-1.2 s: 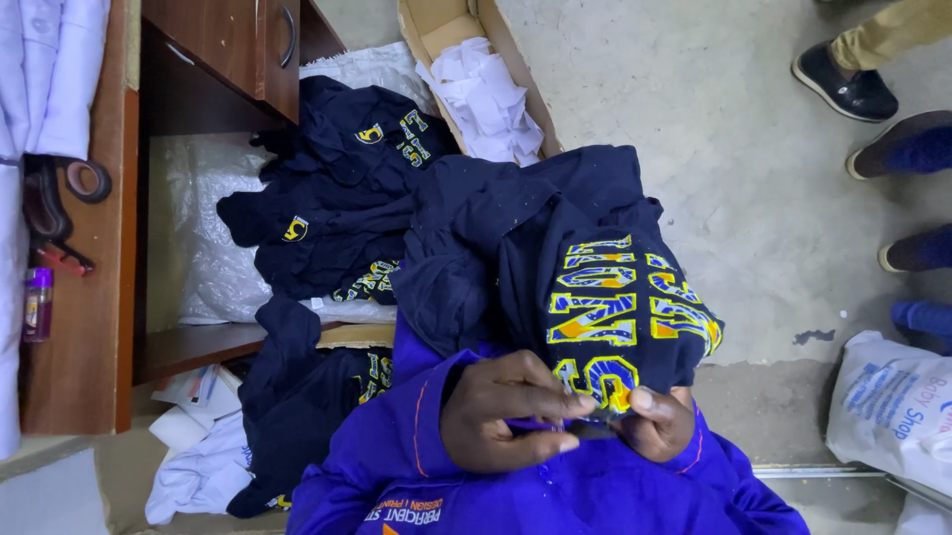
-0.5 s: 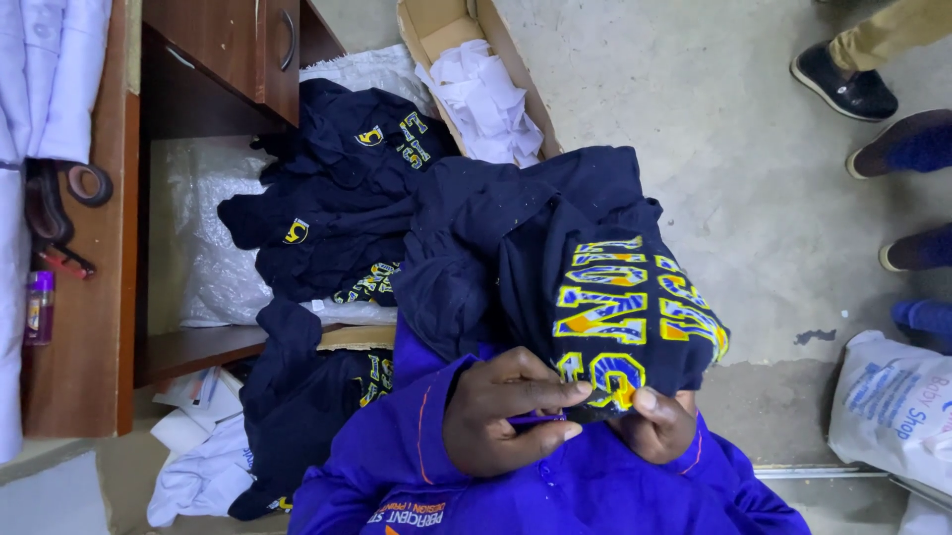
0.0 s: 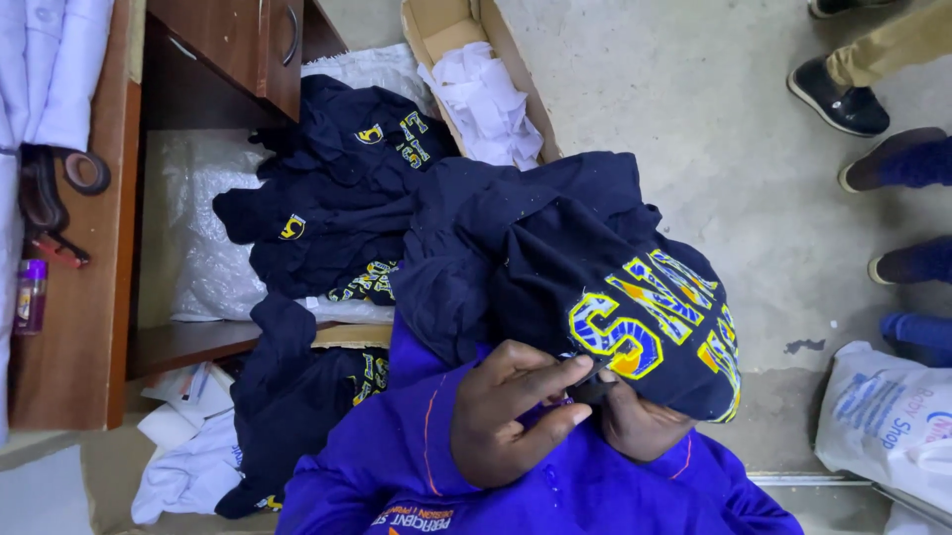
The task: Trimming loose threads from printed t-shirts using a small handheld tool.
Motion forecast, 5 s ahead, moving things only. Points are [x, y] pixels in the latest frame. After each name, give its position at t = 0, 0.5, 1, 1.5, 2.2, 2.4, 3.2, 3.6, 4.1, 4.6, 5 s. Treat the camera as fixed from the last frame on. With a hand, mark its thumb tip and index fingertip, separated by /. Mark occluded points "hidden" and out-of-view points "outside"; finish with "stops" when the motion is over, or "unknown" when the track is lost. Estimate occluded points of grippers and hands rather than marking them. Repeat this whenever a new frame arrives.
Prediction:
navy t-shirt with yellow and blue lettering: [562, 270] [562, 271] [557, 269] [558, 271] [557, 272] [557, 273] [547, 265] [601, 275] [549, 257] stops
small thread snips: [573, 394] [574, 389] [571, 386] [578, 386] [575, 386] [576, 385] [551, 375] [543, 350] [572, 337] [567, 342] [560, 343]
left hand: [582, 408]/[581, 365] [580, 400]/[578, 358] [579, 398]/[575, 354] [584, 398]/[574, 363] [581, 399]/[572, 359] [577, 404]/[574, 363] [573, 380]/[571, 341] [535, 375]/[541, 326] [570, 346]/[565, 313] [565, 353]/[558, 316] [556, 354]/[550, 317]
right hand: [607, 363]/[623, 345] [604, 363]/[620, 345] [600, 361]/[615, 342] [594, 357]/[612, 339] [601, 361]/[619, 343] [596, 360]/[622, 339] [621, 325]/[600, 287] [645, 329]/[622, 275] [638, 323]/[614, 287] [613, 344]/[644, 299] [611, 344]/[639, 297]

